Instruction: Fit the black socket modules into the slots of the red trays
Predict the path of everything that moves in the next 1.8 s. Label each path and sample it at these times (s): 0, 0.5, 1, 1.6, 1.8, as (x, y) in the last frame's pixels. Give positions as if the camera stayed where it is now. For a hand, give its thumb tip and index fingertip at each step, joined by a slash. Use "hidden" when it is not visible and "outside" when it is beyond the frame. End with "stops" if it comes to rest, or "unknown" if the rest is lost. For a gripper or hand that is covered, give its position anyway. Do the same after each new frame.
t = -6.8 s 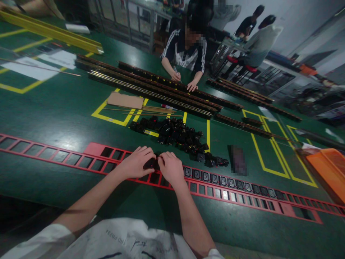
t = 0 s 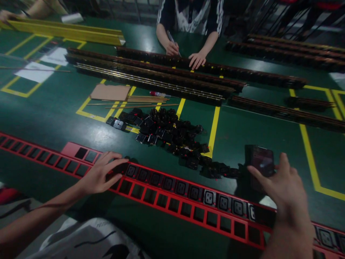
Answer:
black smartphone: (263, 167) (287, 164) (315, 168) (312, 166) (310, 166)
right hand: (250, 164)/(283, 154) (263, 165)/(335, 160) (284, 172)/(319, 167) (282, 177)/(319, 164) (282, 173)/(313, 163)

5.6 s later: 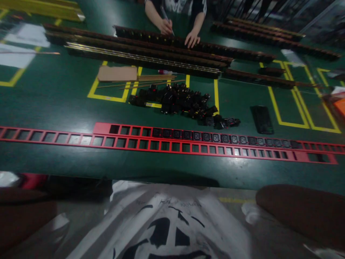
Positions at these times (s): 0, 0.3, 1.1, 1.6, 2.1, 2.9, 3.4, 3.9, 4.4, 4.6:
black square socket module: hidden hidden hidden hidden (167, 111) (152, 122) (147, 125) (141, 128) (147, 130) (146, 130)

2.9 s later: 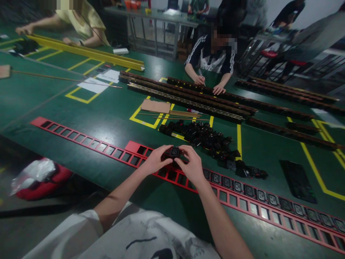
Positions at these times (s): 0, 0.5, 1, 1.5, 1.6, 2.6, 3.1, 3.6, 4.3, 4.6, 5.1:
black square socket module: (175, 152) (170, 153) (164, 155) (168, 157) (167, 157) (167, 159) (168, 159) (167, 159) hidden hidden hidden
left hand: (172, 159)/(174, 146) (170, 160)/(170, 150) (170, 159)/(170, 152) (169, 162)/(173, 154) (168, 162)/(173, 155) (166, 162)/(172, 156) (166, 162)/(170, 158) (165, 164)/(169, 157) (173, 165)/(173, 157) (190, 167)/(185, 162) (191, 165)/(185, 162)
right hand: (177, 158)/(178, 149) (189, 157)/(187, 154) (204, 158)/(201, 158) (194, 159)/(194, 162) stops

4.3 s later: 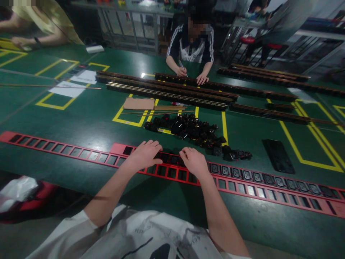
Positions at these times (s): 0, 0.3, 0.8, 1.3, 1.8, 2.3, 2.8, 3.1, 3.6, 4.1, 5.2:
red slotted tray with sockets: (204, 166) (204, 166) (204, 166) (204, 166) (204, 166) (204, 166) (204, 166) (204, 166) (205, 167) (222, 170) (232, 173)
left hand: (162, 160)/(161, 153) (179, 160)/(174, 156) (179, 158)/(174, 156) (179, 159)/(174, 156) (180, 159)/(174, 156) (180, 158)/(174, 156) (180, 158)/(175, 156) (162, 145)/(164, 143) (141, 140)/(140, 134) (157, 146)/(155, 138) (168, 152)/(167, 144)
right hand: (181, 152)/(183, 155) (181, 152)/(183, 155) (182, 152)/(183, 155) (182, 152)/(183, 155) (182, 152)/(183, 155) (182, 152)/(183, 155) (182, 152)/(183, 155) (181, 152)/(183, 155) (182, 152)/(185, 157) (197, 155)/(201, 162) (193, 155)/(195, 146)

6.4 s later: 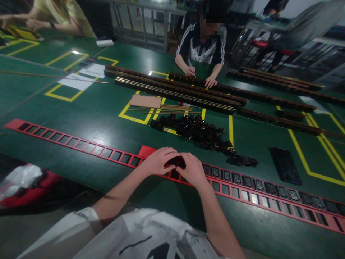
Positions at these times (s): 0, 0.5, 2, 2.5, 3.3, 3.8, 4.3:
right hand: (177, 165)/(177, 158) (178, 166)/(179, 158) (200, 169)/(199, 159) (201, 172)/(199, 162) (195, 170)/(192, 161) (181, 167)/(178, 156) (180, 165)/(178, 158)

